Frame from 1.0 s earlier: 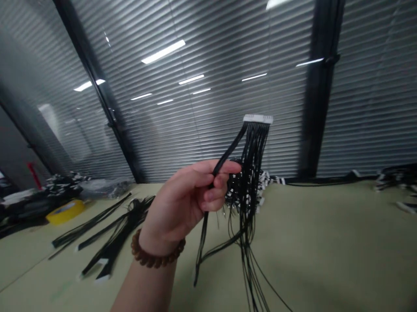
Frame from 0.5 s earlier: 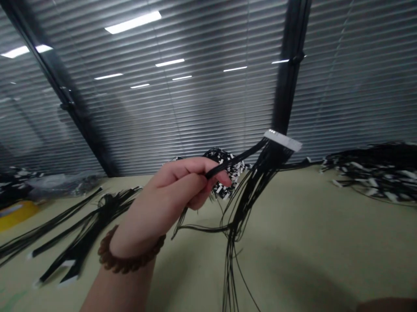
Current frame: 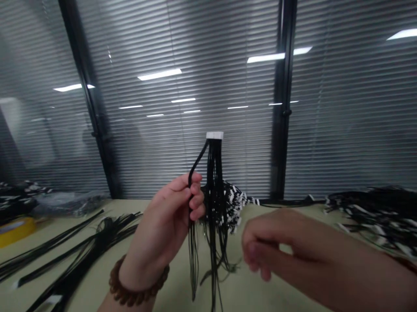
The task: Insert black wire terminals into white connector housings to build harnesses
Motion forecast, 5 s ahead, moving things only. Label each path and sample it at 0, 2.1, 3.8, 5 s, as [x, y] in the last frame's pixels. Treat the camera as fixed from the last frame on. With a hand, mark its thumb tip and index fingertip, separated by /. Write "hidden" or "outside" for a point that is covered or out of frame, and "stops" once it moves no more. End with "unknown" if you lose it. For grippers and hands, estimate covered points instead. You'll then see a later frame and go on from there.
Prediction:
black wire harness with white connectors: [214, 186] [204, 262] [247, 294] [235, 307]
right hand: [255, 249]/[257, 269] [263, 182]/[251, 178] [227, 245]/[225, 247] [218, 269]/[216, 272]

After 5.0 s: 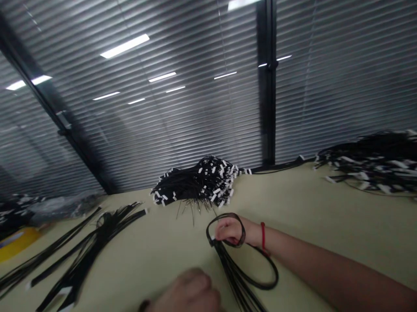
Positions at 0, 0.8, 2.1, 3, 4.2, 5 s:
black wire harness with white connectors: [231, 264] [220, 257] [215, 256] [210, 249] [205, 250] [206, 257]
right hand: [213, 239]/[213, 241] [221, 233]/[215, 229] [212, 251]/[218, 246] [240, 269]/[239, 284] [221, 232]/[227, 242] [221, 242]/[226, 261]

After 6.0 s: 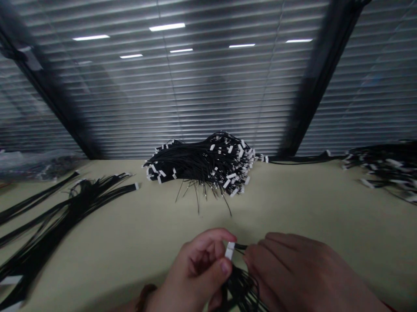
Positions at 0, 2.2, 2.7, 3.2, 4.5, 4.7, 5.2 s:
black wire harness with white connectors: [238, 280] [234, 265] [234, 264] [240, 275] [233, 274] [235, 277] [239, 281]
right hand: [260, 262]/[259, 286] [244, 263]/[261, 279] [286, 216]/[278, 217] [299, 209]/[295, 223] [263, 256]/[261, 270] [256, 256]/[258, 272] [247, 258]/[246, 273]

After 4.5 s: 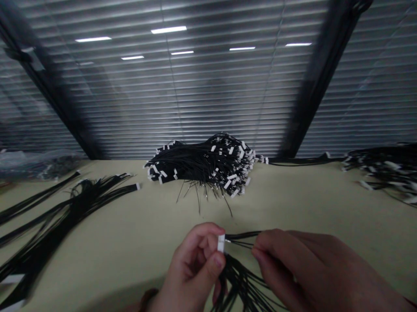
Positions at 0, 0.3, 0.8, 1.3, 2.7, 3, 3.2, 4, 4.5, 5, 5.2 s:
black wire harness with white connectors: [235, 273] [237, 276] [240, 279] [228, 256] [234, 264] [235, 266] [232, 268] [235, 274] stops
left hand: [221, 254]/[223, 236] [228, 258]/[230, 241] [231, 257]/[234, 244] [225, 242]/[219, 224] [222, 242]/[222, 227] [219, 244]/[221, 228] [220, 246]/[222, 234] [224, 255]/[227, 238] [225, 259]/[229, 242] [223, 256]/[227, 239] [224, 260]/[229, 244]
right hand: [265, 255]/[263, 269] [257, 255]/[259, 270] [248, 257]/[248, 272] [265, 282]/[260, 296] unknown

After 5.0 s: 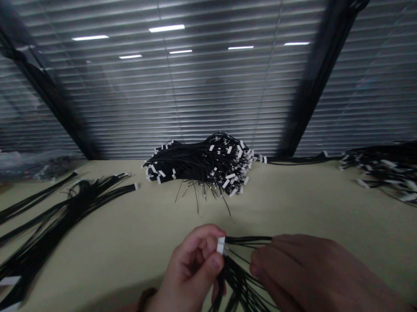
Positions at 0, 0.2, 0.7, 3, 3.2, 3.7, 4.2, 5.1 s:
black wire harness with white connectors: [233, 273] [233, 274] [236, 278] [236, 265] [234, 269] [233, 273] [234, 273] [231, 254]
left hand: [220, 256]/[225, 238] [222, 259]/[227, 244] [225, 261]/[228, 246] [222, 241]/[223, 229] [221, 246]/[224, 232] [224, 253]/[227, 238] [224, 253]/[227, 240] [221, 236]/[218, 220]
right hand: [268, 266]/[269, 295] [268, 266]/[267, 292] [270, 262]/[270, 285] unknown

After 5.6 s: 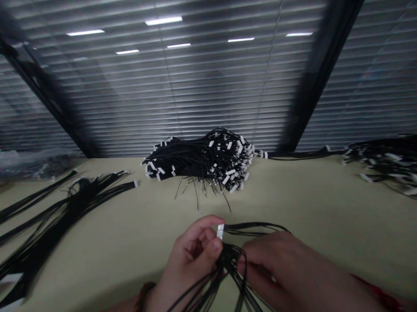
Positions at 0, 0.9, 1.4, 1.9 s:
black wire harness with white connectors: [230, 258] [234, 260] [232, 269] [234, 270]
left hand: [219, 238]/[222, 224] [220, 239]/[222, 226] [219, 249]/[221, 230] [222, 250]/[225, 234]

